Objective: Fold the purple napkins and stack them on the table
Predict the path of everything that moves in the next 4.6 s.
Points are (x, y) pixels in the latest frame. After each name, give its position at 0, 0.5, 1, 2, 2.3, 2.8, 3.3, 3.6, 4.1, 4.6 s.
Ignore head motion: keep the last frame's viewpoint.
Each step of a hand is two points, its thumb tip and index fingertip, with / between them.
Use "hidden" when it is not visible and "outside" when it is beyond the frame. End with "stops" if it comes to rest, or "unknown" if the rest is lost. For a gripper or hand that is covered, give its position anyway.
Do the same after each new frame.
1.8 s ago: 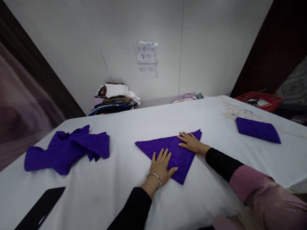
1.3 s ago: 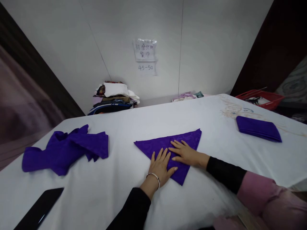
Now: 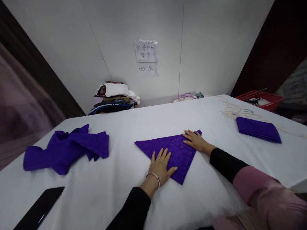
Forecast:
right hand: (184, 142)/(182, 135) (177, 157)/(173, 146) (178, 151)/(175, 142) unknown

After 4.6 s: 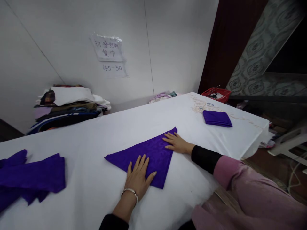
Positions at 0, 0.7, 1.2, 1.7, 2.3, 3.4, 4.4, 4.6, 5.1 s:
purple napkin folded into a triangle: (148, 157) (148, 156) (149, 156) (151, 155) (156, 158) (158, 159) (156, 159) (154, 158) (152, 159)
left hand: (155, 172)/(149, 158) (165, 172)/(164, 167) (163, 173)/(163, 179) (166, 174)/(165, 176) (112, 157)/(106, 154) (103, 167)/(109, 164) (106, 162)/(107, 164) (116, 156)/(114, 152) (118, 158)/(110, 153)
right hand: (165, 148)/(163, 139) (175, 134)/(171, 132) (177, 134)/(172, 134) (162, 169)/(153, 161) (162, 172)/(153, 161) unknown

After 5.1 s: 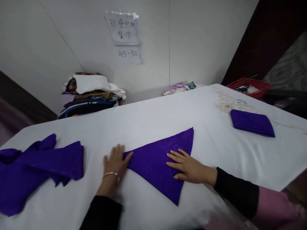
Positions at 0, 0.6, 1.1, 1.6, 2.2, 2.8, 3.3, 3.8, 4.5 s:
purple napkin folded into a triangle: (164, 161) (161, 162) (161, 161) (161, 162) (161, 162) (161, 163) (162, 163) (159, 161) (168, 169)
left hand: (130, 154)/(123, 147) (155, 163)/(151, 151) (178, 187)/(179, 170) (180, 191)/(182, 173) (179, 191)/(182, 172) (163, 194)/(172, 178) unknown
right hand: (175, 179)/(166, 163) (193, 135)/(190, 132) (191, 131)/(192, 133) (191, 130)/(190, 131) (192, 131)/(192, 134) (191, 132)/(192, 125) (188, 161)/(175, 154) (175, 187)/(167, 179) (204, 171)/(192, 168)

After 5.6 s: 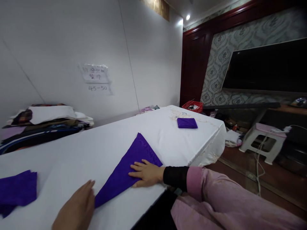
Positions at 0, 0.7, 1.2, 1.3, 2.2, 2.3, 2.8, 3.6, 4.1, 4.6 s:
purple napkin folded into a triangle: (133, 166) (132, 168) (135, 166) (134, 166) (137, 168) (137, 169) (138, 171) (137, 172) (137, 171) (138, 169)
left hand: (93, 194)/(94, 183) (119, 193)/(116, 180) unknown

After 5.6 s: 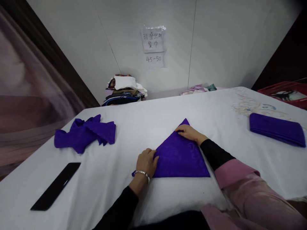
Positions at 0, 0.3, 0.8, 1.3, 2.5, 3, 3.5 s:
left hand: (157, 156)/(157, 152) (157, 155)/(157, 154) (157, 155)/(157, 157) (159, 160)/(164, 161) (158, 157)/(157, 148) (156, 155)/(156, 158) (155, 154)/(155, 157)

